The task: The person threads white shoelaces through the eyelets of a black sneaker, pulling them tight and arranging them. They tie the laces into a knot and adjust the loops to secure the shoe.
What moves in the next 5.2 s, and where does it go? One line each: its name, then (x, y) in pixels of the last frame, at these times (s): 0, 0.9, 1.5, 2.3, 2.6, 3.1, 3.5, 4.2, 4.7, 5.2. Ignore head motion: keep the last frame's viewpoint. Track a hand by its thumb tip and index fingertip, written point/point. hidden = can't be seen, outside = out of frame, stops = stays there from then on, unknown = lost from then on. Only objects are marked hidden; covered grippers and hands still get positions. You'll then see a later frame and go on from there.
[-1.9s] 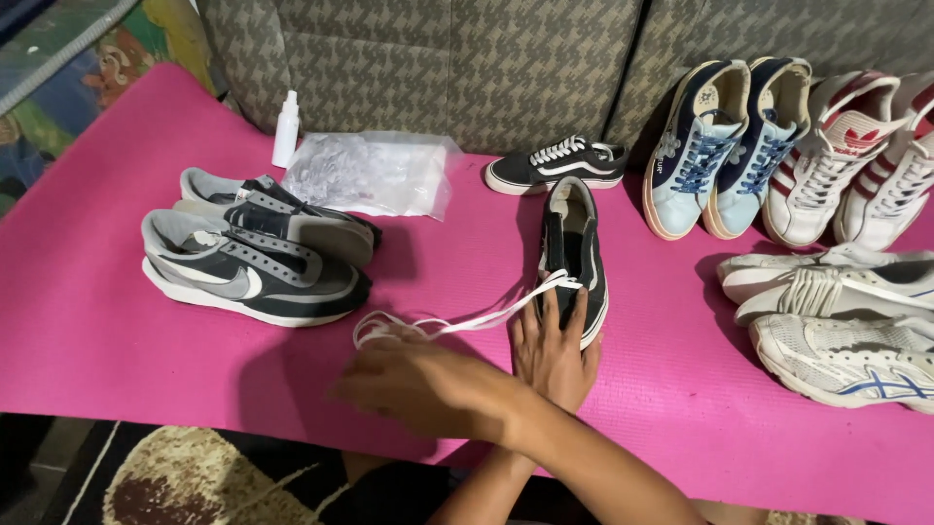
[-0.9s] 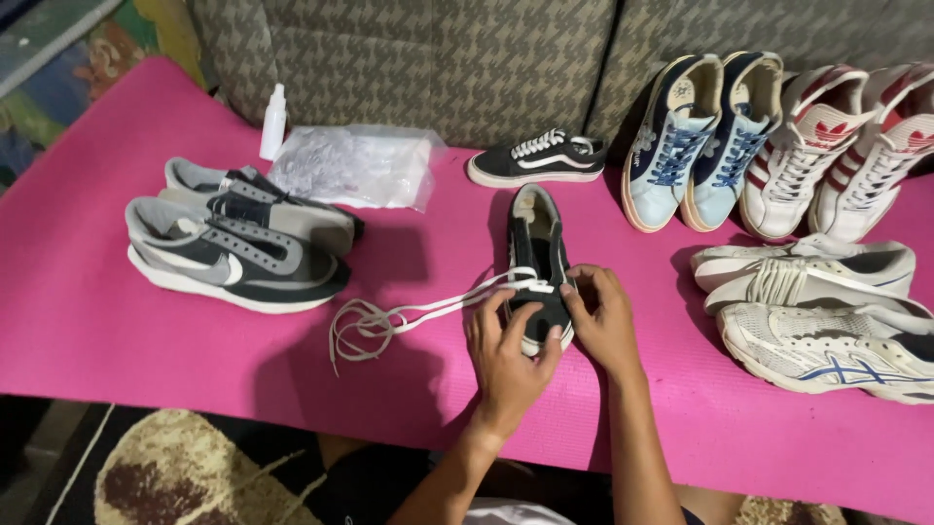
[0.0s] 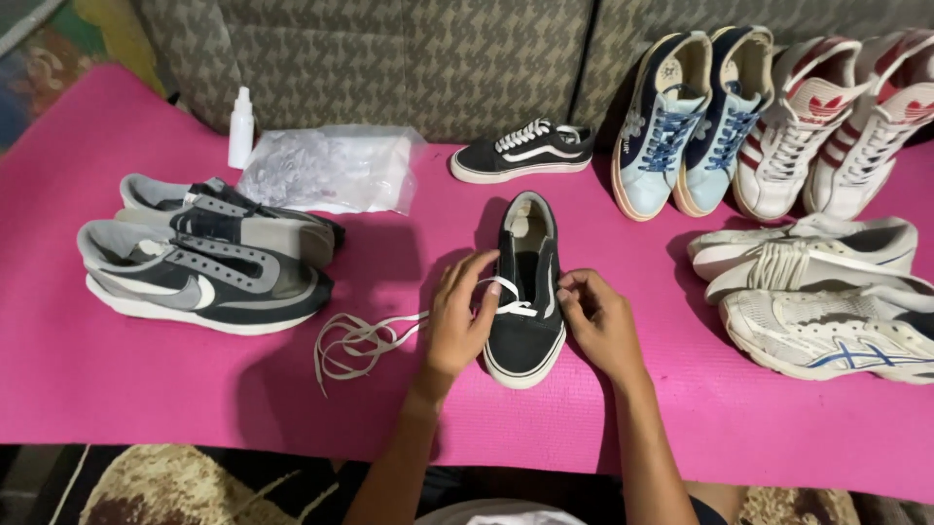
white shoelace: (394, 332) (396, 330) (395, 333) (388, 341) (389, 339) (394, 332) (397, 329) (395, 328) (383, 331) (369, 335)
left hand: (494, 285)/(500, 251) (489, 312)/(488, 326) (518, 324)/(509, 297) (504, 318)/(508, 313) (502, 312)/(504, 318) (504, 312)/(514, 318) (503, 294)/(511, 305) (503, 309)/(506, 313) (506, 309)/(506, 314) (514, 314)/(516, 317)
right hand: (562, 297)/(559, 286) (528, 319)/(520, 304) (532, 317)/(527, 313) (535, 312)/(532, 293) (534, 316)/(525, 296) (537, 314)/(531, 268) (538, 306)/(528, 279) (547, 320)/(536, 295) (543, 326)/(531, 299) (533, 327)/(525, 311)

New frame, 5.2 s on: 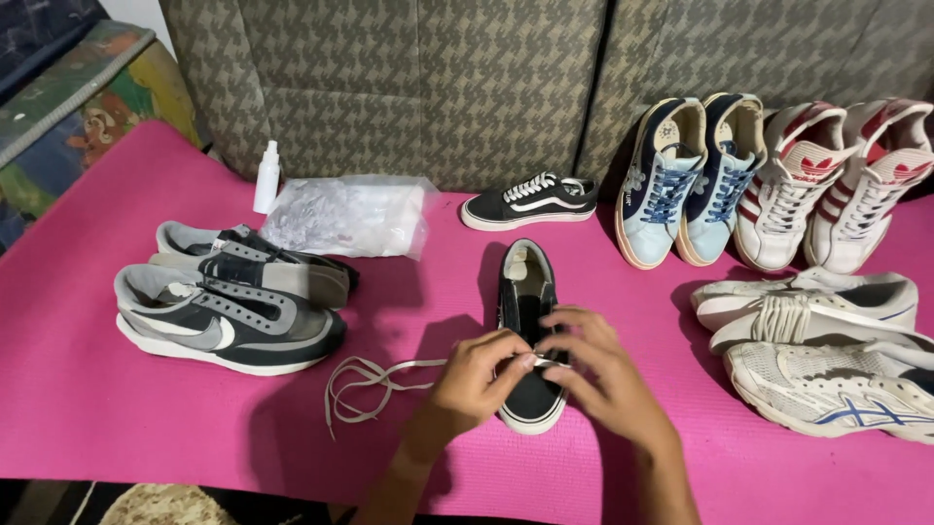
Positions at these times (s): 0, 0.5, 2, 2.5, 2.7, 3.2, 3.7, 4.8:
white shoelace: (391, 378) (403, 382) (541, 359) (530, 361) (531, 359) (533, 360) (530, 358) (578, 343)
left hand: (528, 359)/(529, 362) (542, 364)/(545, 365) (442, 398)/(417, 348) (420, 368)/(400, 328) (407, 371)/(397, 362) (426, 314)/(433, 293) (441, 302)/(442, 293) (576, 367)/(579, 319)
right hand: (545, 372)/(537, 356) (549, 373)/(542, 356) (640, 363)/(635, 362) (610, 358)/(604, 361) (613, 357)/(607, 358) (612, 358)/(606, 361) (613, 357)/(609, 360) (608, 364)/(595, 357)

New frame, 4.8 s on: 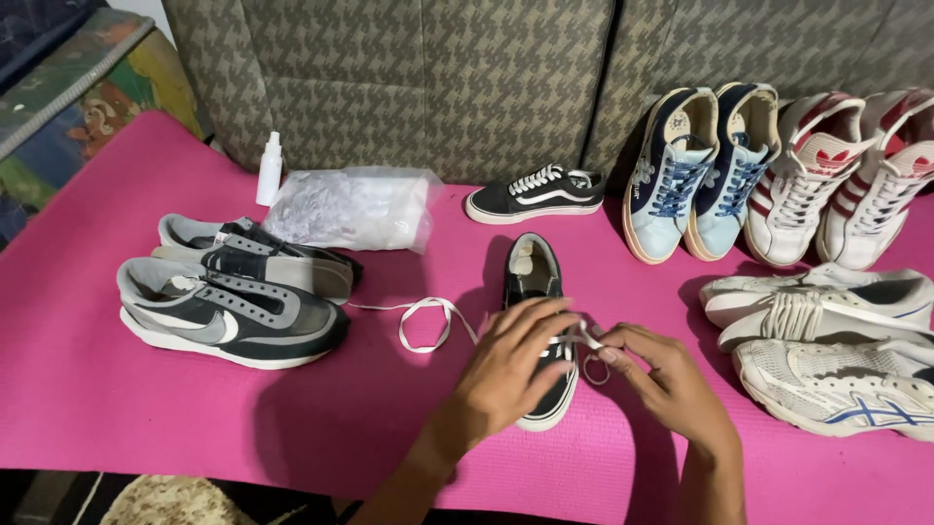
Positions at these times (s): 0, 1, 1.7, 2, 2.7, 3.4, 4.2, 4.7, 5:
white shoelace: (572, 338) (539, 348) (529, 353) (529, 352) (523, 350) (524, 348) (524, 354) (529, 349) (537, 342)
left hand: (571, 363)/(573, 315) (510, 344)/(511, 347) (517, 340)/(522, 349) (519, 336)/(525, 347) (497, 340)/(500, 332) (491, 346)/(509, 333) (492, 358)/(512, 346) stops
right hand: (603, 360)/(590, 353) (643, 361)/(635, 372) (541, 342)/(531, 344) (538, 338)/(529, 340) (517, 331)/(517, 334) (548, 322)/(546, 315) (533, 353)/(525, 338) (554, 337)/(552, 330) (618, 318)/(609, 309)

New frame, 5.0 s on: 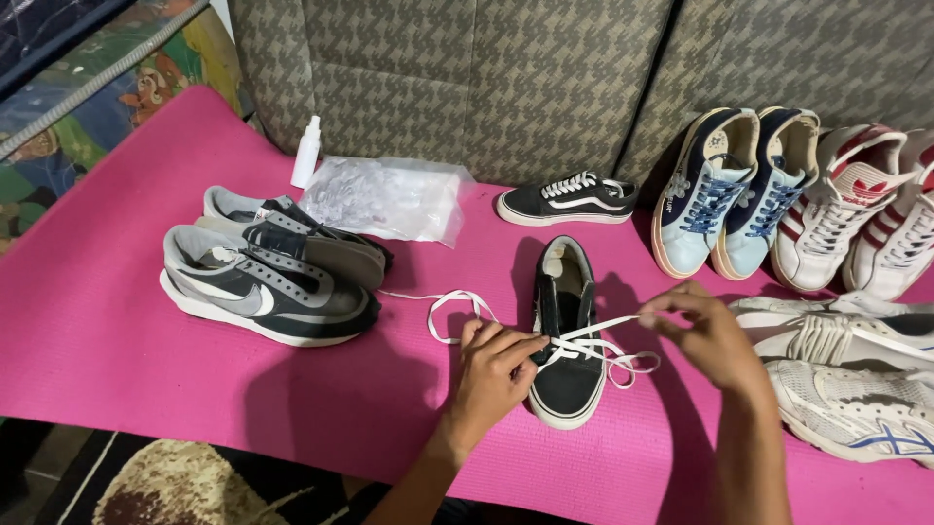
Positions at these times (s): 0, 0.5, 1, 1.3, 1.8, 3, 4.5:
left hand: (524, 352)/(547, 342) (542, 350)/(555, 327) (558, 347)/(561, 343) (553, 326)/(546, 349) (548, 384)/(547, 379) (460, 300)/(455, 294) (550, 347)/(542, 335)
right hand: (650, 327)/(642, 318) (697, 288)/(693, 286) (691, 291)/(685, 286) (689, 291)/(683, 288) (692, 289)/(685, 286) (659, 309)/(656, 303) (615, 321)/(610, 314)

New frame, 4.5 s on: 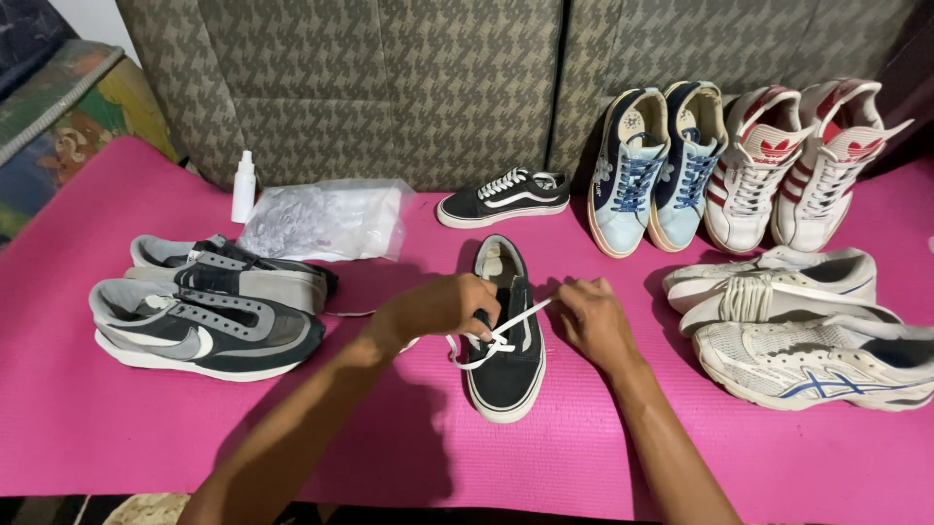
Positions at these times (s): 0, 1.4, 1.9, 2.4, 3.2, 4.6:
left hand: (492, 342)/(484, 331) (431, 364)/(453, 265) (477, 328)/(486, 308) (495, 321)/(499, 317) (493, 328)/(496, 320) (495, 329)/(492, 320)
right hand: (562, 308)/(554, 302) (549, 313)/(550, 314) (576, 296)/(568, 292) (565, 312)/(552, 275) (605, 285)/(599, 263) (598, 281)/(586, 269)

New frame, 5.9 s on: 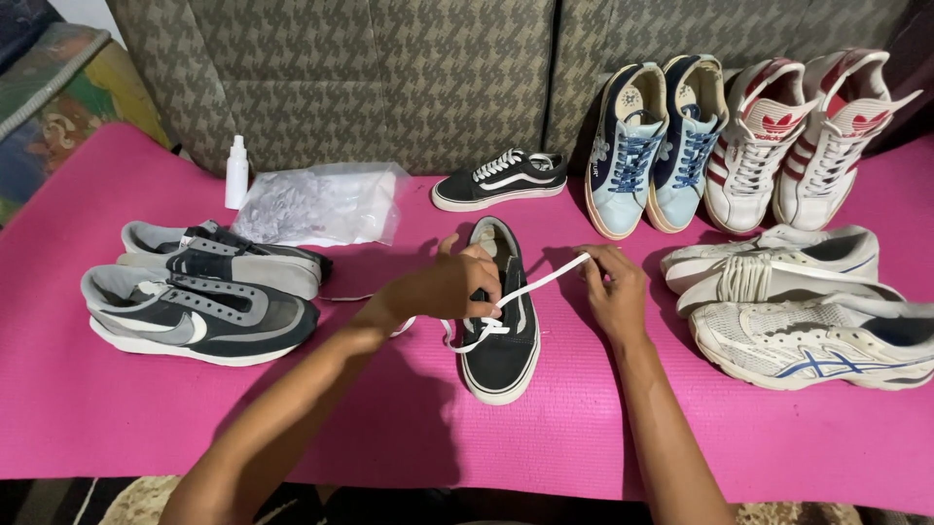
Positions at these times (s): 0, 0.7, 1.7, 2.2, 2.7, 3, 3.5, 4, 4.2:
white shoelace: (495, 316) (480, 294) (464, 280) (452, 289) (456, 289) (461, 305) (511, 300) (528, 300) (517, 295)
left hand: (504, 313)/(480, 307) (410, 191)/(419, 209) (406, 214)/(388, 193) (472, 354)/(458, 348) (451, 339)/(447, 331) (476, 329)/(483, 325) (511, 316)/(516, 311) (497, 316)/(508, 323) (479, 306)/(495, 314)
right hand: (586, 259)/(574, 252) (568, 267)/(561, 268) (562, 275)/(555, 278) (560, 274)/(551, 271) (481, 343)/(475, 324) (500, 296)/(496, 295) (636, 204)/(623, 196) (604, 241)/(655, 219) (584, 267)/(641, 240)

